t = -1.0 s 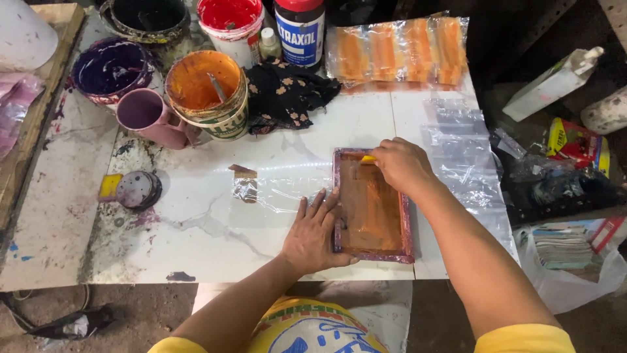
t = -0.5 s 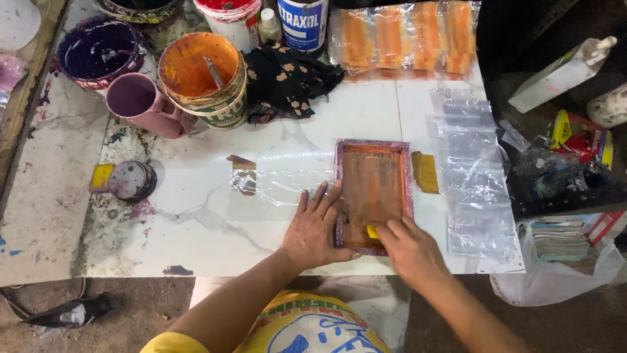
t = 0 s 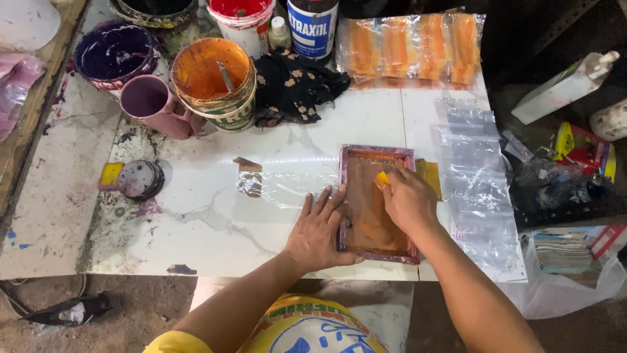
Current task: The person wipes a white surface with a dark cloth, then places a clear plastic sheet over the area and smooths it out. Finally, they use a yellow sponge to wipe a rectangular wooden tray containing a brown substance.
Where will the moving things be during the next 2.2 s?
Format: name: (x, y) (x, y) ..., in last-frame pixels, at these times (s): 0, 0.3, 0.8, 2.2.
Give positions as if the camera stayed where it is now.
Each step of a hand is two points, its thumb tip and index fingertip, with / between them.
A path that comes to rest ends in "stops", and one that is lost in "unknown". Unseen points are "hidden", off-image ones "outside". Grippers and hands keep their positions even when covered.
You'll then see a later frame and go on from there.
small yellow squeegee sponge: (383, 178) (381, 178) (361, 159) (388, 174)
right hand: (384, 186)/(390, 181) (384, 187)/(386, 179) (368, 162)/(364, 159) (389, 181)/(391, 173)

